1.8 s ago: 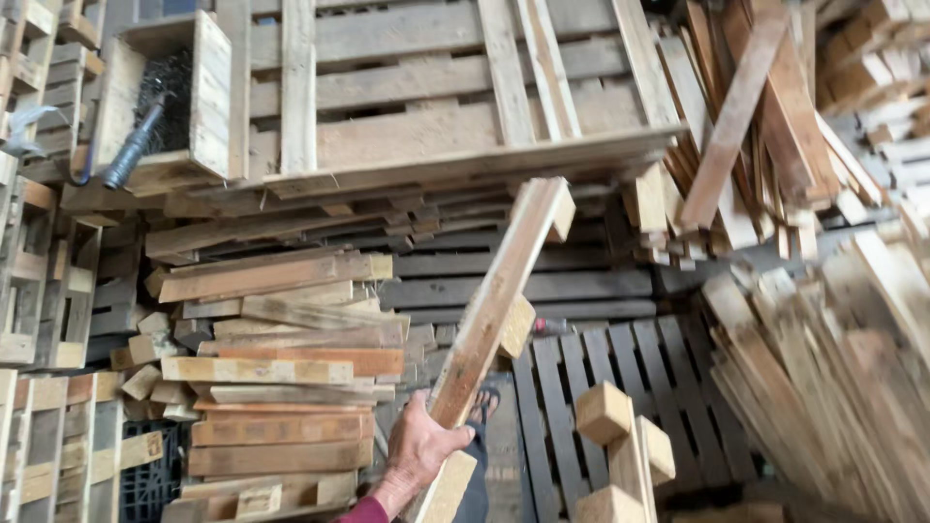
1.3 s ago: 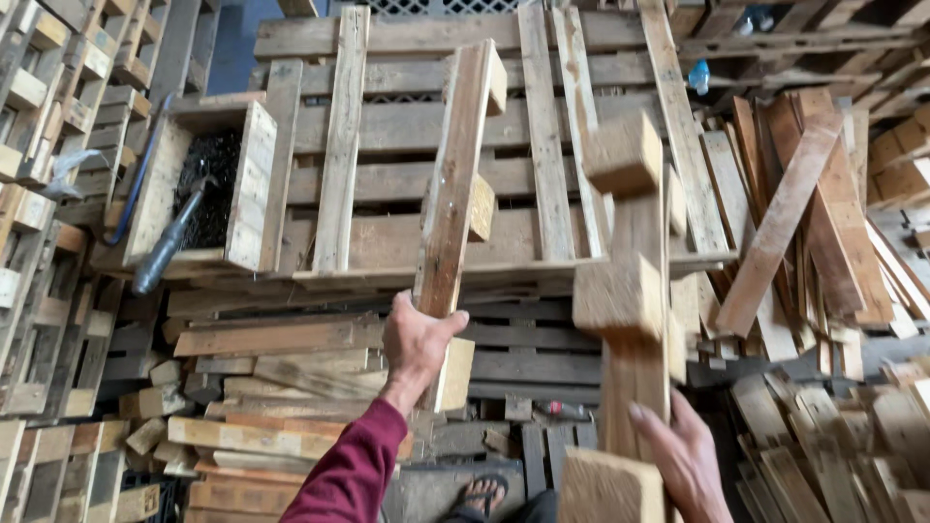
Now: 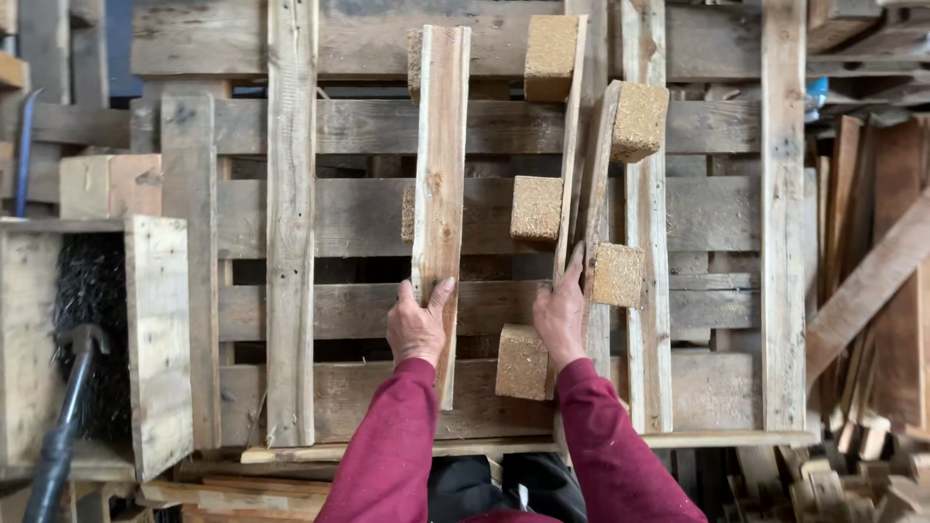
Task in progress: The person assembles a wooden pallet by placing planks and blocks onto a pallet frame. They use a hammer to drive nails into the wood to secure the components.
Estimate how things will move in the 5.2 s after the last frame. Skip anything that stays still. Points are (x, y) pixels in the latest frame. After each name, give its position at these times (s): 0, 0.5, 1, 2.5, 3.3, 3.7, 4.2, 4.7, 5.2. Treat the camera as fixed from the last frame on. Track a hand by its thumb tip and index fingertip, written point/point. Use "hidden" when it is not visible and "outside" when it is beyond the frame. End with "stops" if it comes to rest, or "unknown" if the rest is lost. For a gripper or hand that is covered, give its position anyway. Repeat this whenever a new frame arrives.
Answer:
reddish white-edged runner with blocks: (439, 211) (447, 215) (438, 219) (390, 234) (368, 214) (371, 221) (371, 220) (358, 223) (356, 246)
tan runner with blocks: (559, 211) (490, 242) (481, 229) (517, 260) stops
wide grey runner with blocks: (600, 269) (594, 278) (594, 278) (614, 304) (413, 225) (415, 223) (416, 227) (556, 284) (745, 339)
left hand: (451, 280)/(417, 285) (459, 279)/(420, 283) (473, 284)/(426, 296) (401, 295)/(384, 311) (398, 292)/(356, 304) (398, 298)/(363, 321) (396, 290)/(356, 305) (406, 295)/(368, 270) (721, 333)/(700, 235)
right hand: (551, 293)/(581, 249) (503, 299)/(523, 281) (495, 272)/(492, 283) (628, 330)/(638, 308) (426, 265)/(450, 234) (430, 262)/(453, 232) (427, 251)/(450, 222) (574, 354)/(607, 304) (747, 434)/(786, 396)

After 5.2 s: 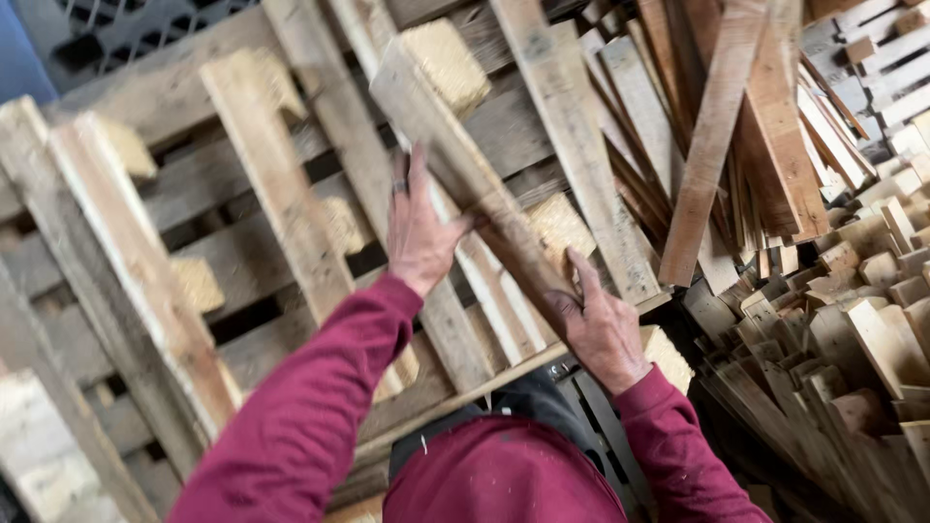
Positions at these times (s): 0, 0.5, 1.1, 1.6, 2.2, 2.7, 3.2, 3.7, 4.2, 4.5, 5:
tan runner with blocks: (298, 225) (298, 225) (298, 225) (298, 225) (298, 225) (298, 225) (298, 225) (298, 225) (288, 221) (325, 261) (334, 220)
wide grey runner with blocks: (494, 218) (545, 221) (536, 186) (540, 173) (505, 141) (532, 170) (541, 154) (516, 172) stops
left hand: (487, 221)/(416, 143) (526, 257)/(511, 239) (533, 203)/(498, 187) (534, 209)/(502, 192) (502, 141)/(453, 133) (525, 182)/(481, 175) (539, 179)/(488, 155) (331, 369)/(313, 359) (337, 295)/(335, 286) (314, 317)/(279, 282) (345, 289)/(335, 294)
right hand: (555, 296)/(571, 250) (580, 243)/(579, 233) (565, 209)/(566, 192) (571, 213)/(570, 189) (539, 185)/(538, 164) (572, 215)/(566, 203) (646, 254)/(641, 239) (397, 319)/(392, 301) (301, 254)/(331, 213) (367, 286)/(380, 255) (344, 175)/(307, 145)

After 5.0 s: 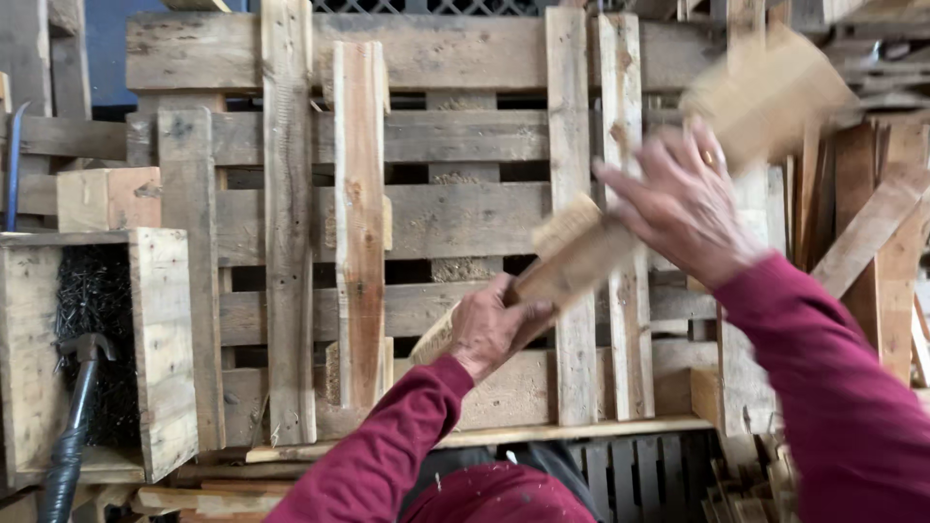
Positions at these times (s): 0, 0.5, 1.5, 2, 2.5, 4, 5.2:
reddish white-edged runner with blocks: (360, 221) (360, 221) (360, 217) (359, 227) (346, 228) (348, 230) (315, 250)
tan runner with blocks: (596, 247) (514, 218) (536, 268) (535, 284) (522, 282) (516, 246) (516, 246)
left hand: (544, 306)/(517, 304) (531, 258)/(507, 275) (396, 279)/(342, 256) (392, 295)/(335, 272) (374, 299)/(321, 289) (352, 198)/(353, 143) (332, 416)/(348, 419)
right hand: (614, 211)/(604, 173) (524, 271)/(535, 276) (549, 326)/(552, 324) (504, 364)/(514, 330) (480, 385)/(487, 357) (365, 298)/(370, 309) (322, 317)/(332, 325)

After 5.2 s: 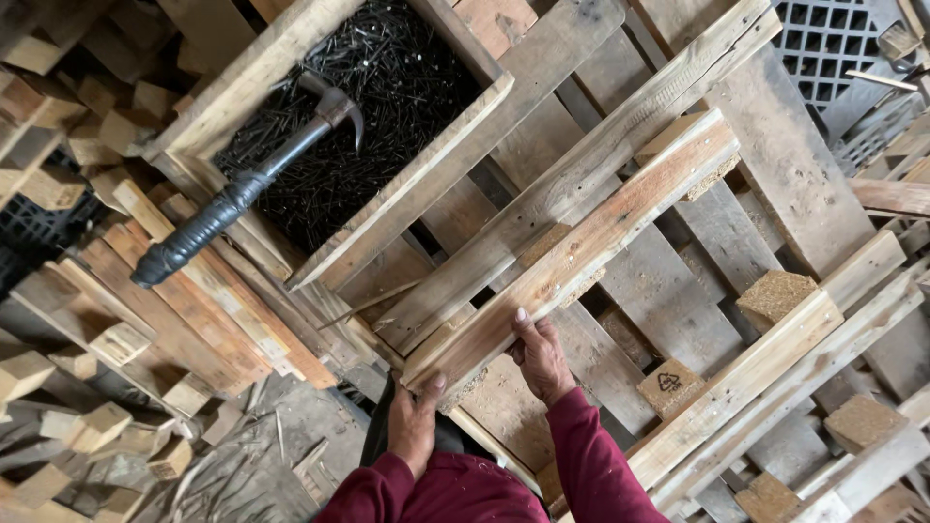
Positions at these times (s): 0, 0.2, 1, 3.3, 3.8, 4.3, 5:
reddish white-edged runner with blocks: (574, 254) (573, 252) (579, 256) (556, 274) (556, 274) (556, 274) (568, 265)
tan runner with blocks: (712, 407) (712, 407) (712, 407) (712, 407) (712, 407) (712, 407) (687, 418)
left hand: (440, 376)/(418, 366) (442, 387)/(398, 360) (473, 397)/(455, 332) unknown
right hand: (518, 303)/(505, 307) (522, 305)/(512, 306) (579, 265)/(599, 262) unknown

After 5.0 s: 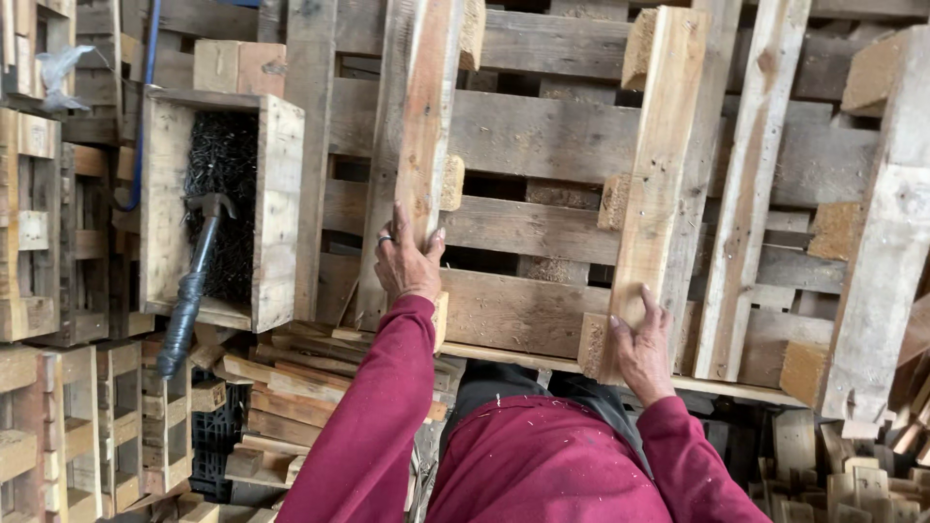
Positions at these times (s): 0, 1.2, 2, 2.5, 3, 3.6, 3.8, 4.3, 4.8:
reddish white-edged runner with blocks: (421, 160) (417, 180) (359, 157) stops
tan runner with blocks: (652, 196) (643, 220) (634, 210) stops
reddish-brown plank: outside outside outside outside outside (911, 318) (903, 314) (901, 308) (871, 318)
pale grey plank: (892, 308) (892, 308) (892, 308) (892, 308) (892, 308) (892, 308) (866, 327) (868, 344) (907, 328)
left hand: (443, 230)/(392, 193) (435, 291)/(373, 243) (705, 439)/(719, 422) outside outside/(911, 400) (911, 362)/(870, 361) (908, 347)/(853, 347) (893, 366)/(845, 370) (882, 354)/(839, 362)
right hand: (612, 315)/(647, 280) (621, 304)/(648, 285) (694, 418)/(696, 394) (920, 464)/(912, 449) outside (909, 421)/outside (881, 415)/(903, 427) (855, 441)/(839, 447) (927, 396)/outside

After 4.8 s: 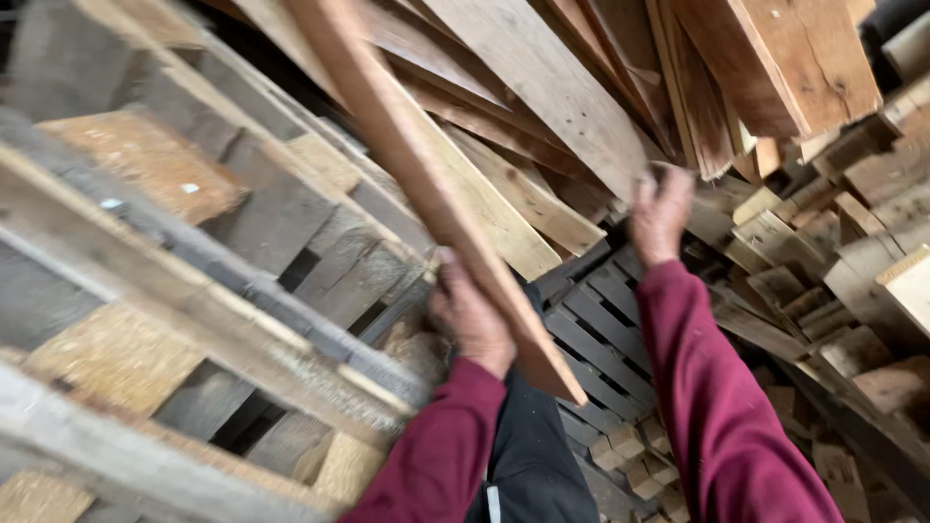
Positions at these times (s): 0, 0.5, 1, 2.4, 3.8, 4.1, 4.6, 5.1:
reddish-brown plank: (414, 167) (412, 187) (381, 140) (380, 118) outside outside outside outside
orange plank with nail holes: hidden hidden hidden (483, 94) outside (121, 517) outside outside
pale grey plank: (523, 65) outside stops
pale yellow plank: (436, 153) (423, 150) (396, 93) (396, 93) hidden hidden hidden hidden
left hand: (439, 237)/(467, 237) (422, 259)/(447, 256) (418, 266)/(459, 270) (473, 286)/(461, 227) outside outside outside outside
right hand: (624, 144)/(641, 129) (502, 232)/(527, 218) (599, 176)/(607, 151) (568, 308)/(559, 250) outside (267, 510)/(286, 463) (212, 481)/(225, 428) (42, 390)/(59, 303)

